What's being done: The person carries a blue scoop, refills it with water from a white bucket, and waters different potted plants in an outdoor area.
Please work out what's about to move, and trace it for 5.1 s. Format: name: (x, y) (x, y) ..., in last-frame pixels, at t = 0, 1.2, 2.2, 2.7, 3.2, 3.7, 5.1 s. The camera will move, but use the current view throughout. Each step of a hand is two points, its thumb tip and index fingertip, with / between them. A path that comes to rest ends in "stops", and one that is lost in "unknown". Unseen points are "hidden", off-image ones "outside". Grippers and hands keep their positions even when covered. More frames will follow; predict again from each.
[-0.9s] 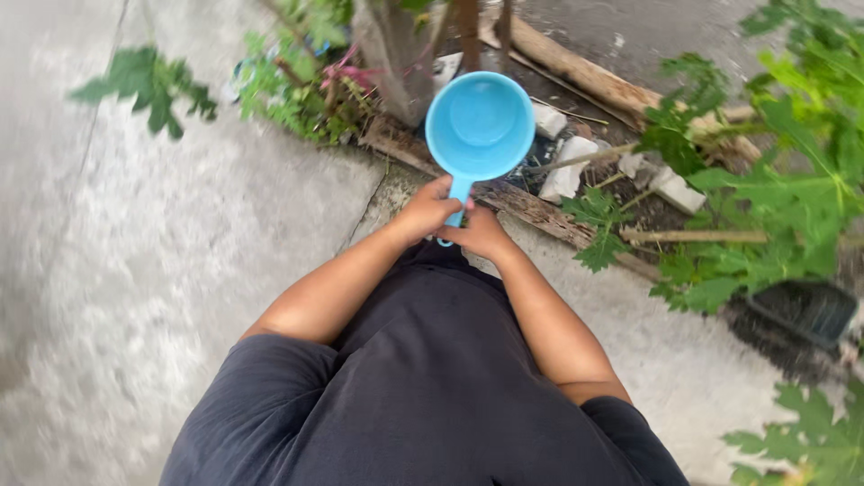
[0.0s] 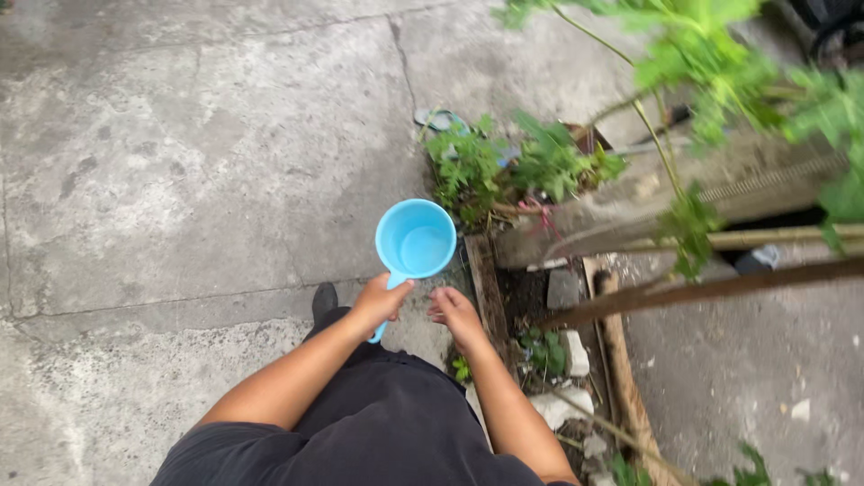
blue plastic scoop: (414, 243) outside outside outside outside outside outside
left hand: (410, 284)/(407, 288) outside outside outside outside outside outside
right hand: (441, 291)/(433, 297) outside outside outside outside outside outside

